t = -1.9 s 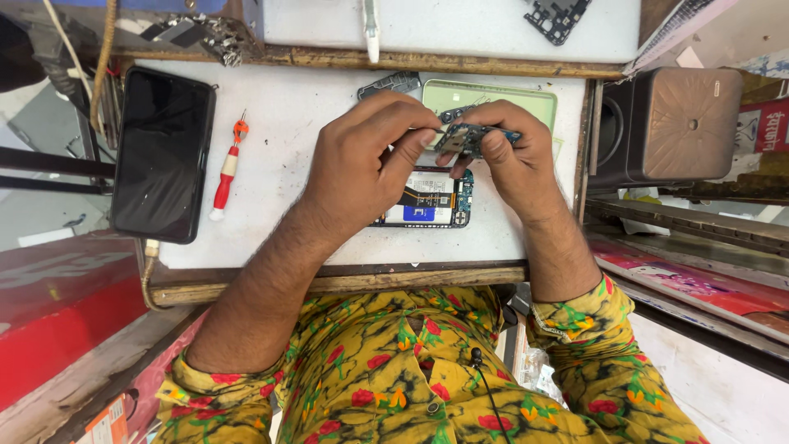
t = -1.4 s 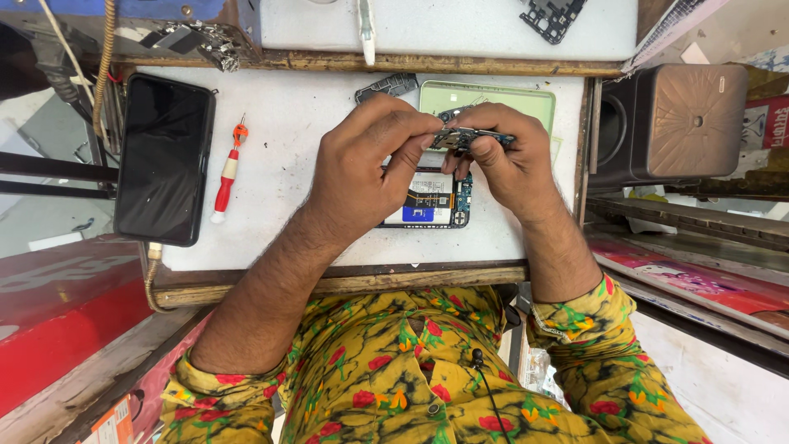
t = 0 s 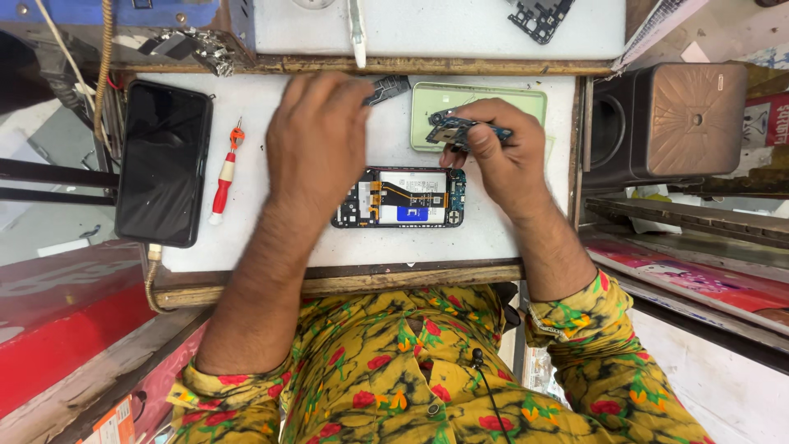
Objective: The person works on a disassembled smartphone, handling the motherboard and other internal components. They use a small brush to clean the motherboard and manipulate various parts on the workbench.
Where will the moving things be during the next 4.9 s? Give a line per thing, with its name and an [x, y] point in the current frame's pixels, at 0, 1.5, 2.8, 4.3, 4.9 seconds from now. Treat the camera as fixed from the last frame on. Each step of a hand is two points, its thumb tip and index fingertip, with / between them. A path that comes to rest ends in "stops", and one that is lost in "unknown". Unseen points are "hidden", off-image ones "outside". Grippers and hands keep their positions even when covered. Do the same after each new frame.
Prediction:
blue phone motherboard: [464, 131] [458, 134] [446, 134] [430, 122] [429, 125]
left hand: [366, 113]/[368, 92] [437, 154]/[436, 139] [429, 147]/[434, 154] [420, 137]/[417, 134] [418, 129]/[413, 129]
right hand: [475, 131]/[453, 124] [463, 129]/[448, 125] [451, 144]/[441, 126] [430, 134]/[433, 105] [433, 133]/[427, 110]

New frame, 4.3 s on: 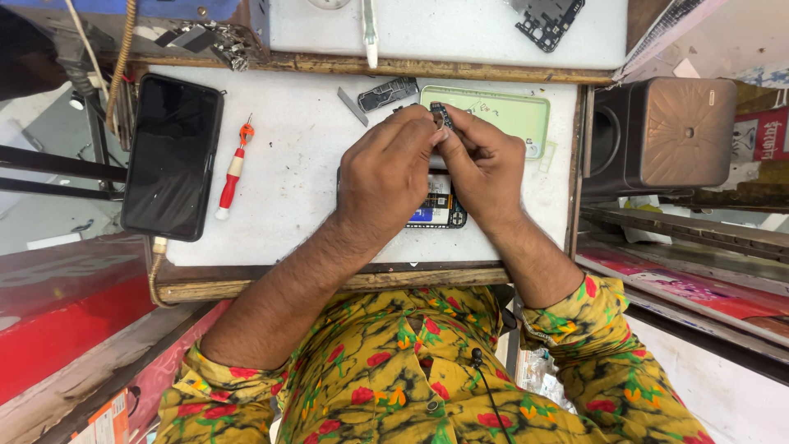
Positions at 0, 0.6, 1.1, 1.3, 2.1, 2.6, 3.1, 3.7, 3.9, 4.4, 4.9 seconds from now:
blue phone motherboard: [441, 120] [440, 123] [440, 124] [437, 130] [427, 119] [437, 119] [447, 118] [451, 127] [451, 130] [450, 134] [461, 121]
small silver metal shield: hidden hidden hidden hidden [458, 117] [447, 131] [455, 117] [451, 128] [452, 131] [453, 135] [458, 125]
left hand: [433, 133]/[430, 129] [431, 125]/[426, 125] [432, 125]/[427, 121] [429, 122]/[424, 116] [456, 149]/[461, 123] [433, 129]/[428, 114] [433, 131]/[431, 112] [438, 140]/[434, 124] [442, 143]/[440, 126] [441, 145]/[439, 130] [435, 140]/[440, 115]
right hand: [440, 133]/[444, 104] [444, 131]/[438, 109] [443, 132]/[440, 108] [445, 132]/[434, 114] [456, 128]/[451, 122] [486, 117]/[478, 103] [457, 131]/[460, 120] [452, 133]/[467, 132] [457, 135]/[466, 135] [468, 132]/[466, 138] [453, 130]/[468, 129]

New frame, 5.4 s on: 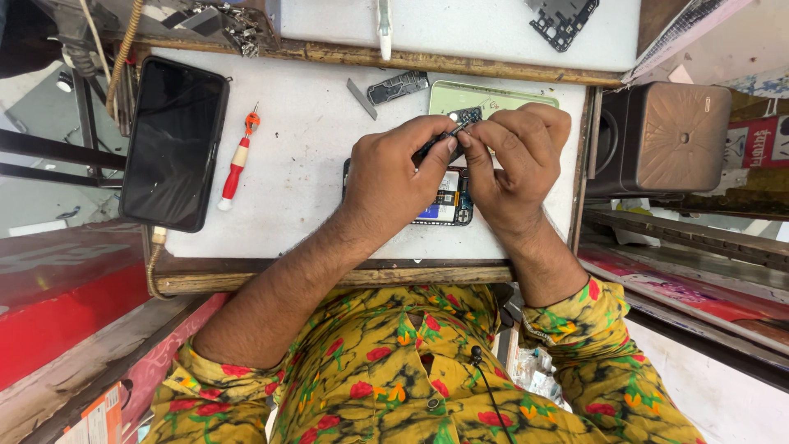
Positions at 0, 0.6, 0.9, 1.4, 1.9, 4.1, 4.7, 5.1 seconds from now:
blue phone motherboard: [456, 126] [462, 117] [411, 79] [436, 99] [446, 105] [449, 121] [445, 117] [440, 126]
small silver metal shield: [460, 130] [467, 127] [457, 145] [500, 114] [500, 130] hidden hidden hidden
left hand: [451, 142]/[452, 125] [450, 141]/[447, 116] [416, 107]/[415, 78] [426, 108]/[427, 86] [434, 113]/[433, 91] [438, 122]/[441, 103] [427, 110]/[422, 94] [423, 113]/[416, 103]
right hand: [459, 132]/[474, 132] [463, 129]/[476, 130] [453, 145]/[458, 148] [505, 121]/[498, 113] [509, 126]/[496, 107] outside [462, 114]/[451, 109] [458, 118]/[447, 119]

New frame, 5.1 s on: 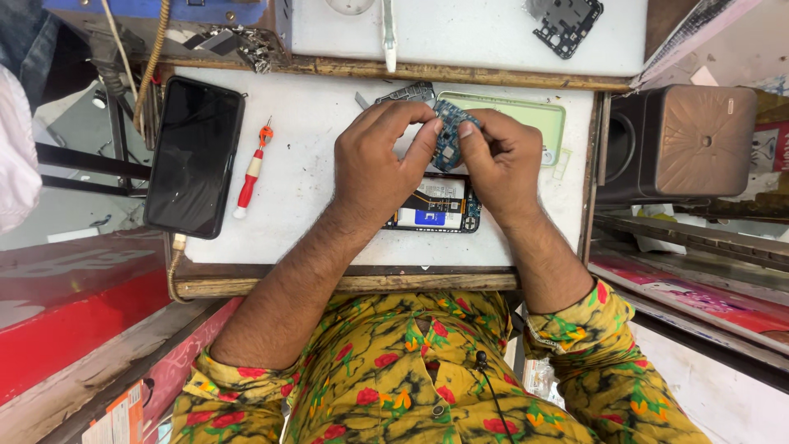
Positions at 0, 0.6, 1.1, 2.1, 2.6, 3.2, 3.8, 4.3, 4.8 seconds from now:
blue phone motherboard: [449, 133] [460, 131] [464, 136] [455, 139] [462, 150] [460, 144] [458, 145] [449, 142] [445, 113]
thin grey metal blade: [361, 101] [380, 119] [394, 121] [438, 131] [446, 141] hidden hidden hidden hidden
left hand: [432, 121]/[426, 111] [357, 126]/[368, 95] [390, 133]/[391, 111] [425, 143]/[430, 124] [439, 152]/[438, 134] [440, 151]/[440, 132] [432, 155]/[439, 132] [433, 151]/[443, 123] [486, 167]/[509, 151]
right hand: [466, 125]/[456, 127] [473, 114]/[464, 122] [470, 122]/[461, 111] [461, 131]/[458, 116] [461, 139]/[460, 135] [465, 136]/[458, 131] [468, 130]/[455, 122] [465, 125]/[446, 116] [462, 120]/[444, 119]

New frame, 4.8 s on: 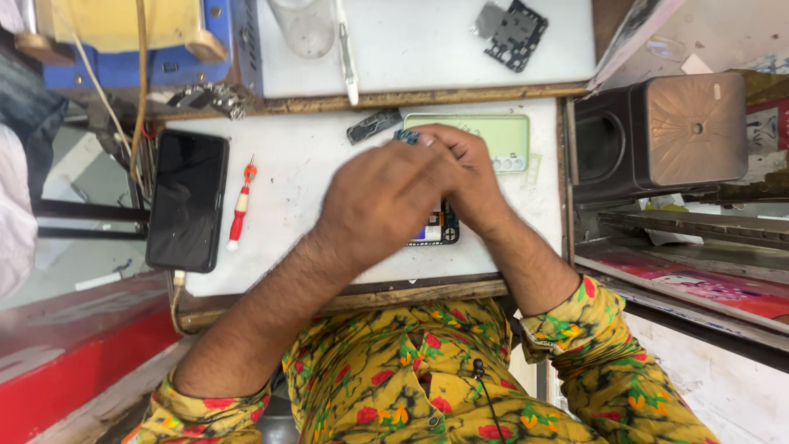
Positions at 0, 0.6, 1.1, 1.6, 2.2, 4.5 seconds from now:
blue phone motherboard: [408, 137] [420, 148] [459, 147] [463, 138] [463, 137] [464, 160]
left hand: [437, 186]/[453, 170] [335, 72]/[352, 31] [204, 136]/[195, 141] [265, 203]/[244, 197] [367, 77]/[355, 31] unknown
right hand: [424, 142]/[409, 142] [441, 125]/[418, 122] [465, 126]/[456, 116] [492, 113]/[474, 93] [510, 101]/[468, 80] [486, 114]/[454, 115]

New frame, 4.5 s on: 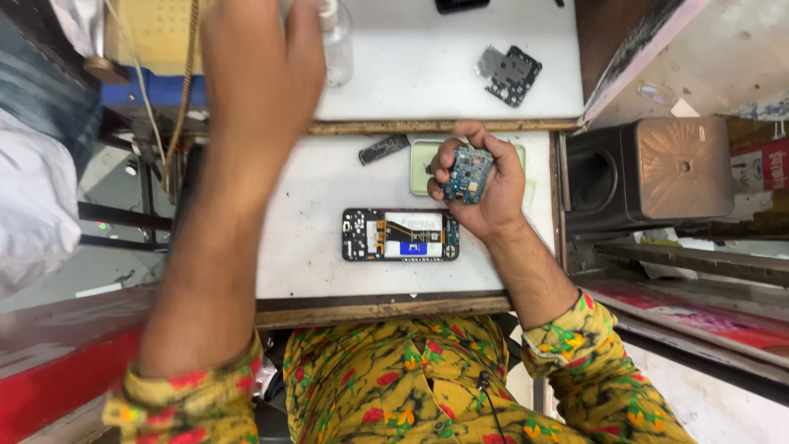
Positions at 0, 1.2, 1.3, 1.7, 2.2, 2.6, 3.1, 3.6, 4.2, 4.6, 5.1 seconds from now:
blue phone motherboard: [469, 174] [437, 197] [436, 197] [441, 196] [440, 199] [451, 192] [458, 181] [457, 176] [454, 176] [456, 175] [436, 167]
white toothbrush: hidden [399, 196] [411, 192] [388, 198] [413, 196] [389, 200] [425, 194] [457, 208] [440, 190] [452, 211] [383, 149]
right hand: [490, 131]/[460, 132] [480, 130]/[395, 157] [479, 129]/[393, 157] [484, 132]/[395, 157] [487, 134]/[398, 162] [502, 134]/[410, 157] [491, 139]/[460, 129] [519, 130]/[471, 126] [521, 133]/[465, 112] [516, 134]/[477, 108] [473, 157]/[450, 110]

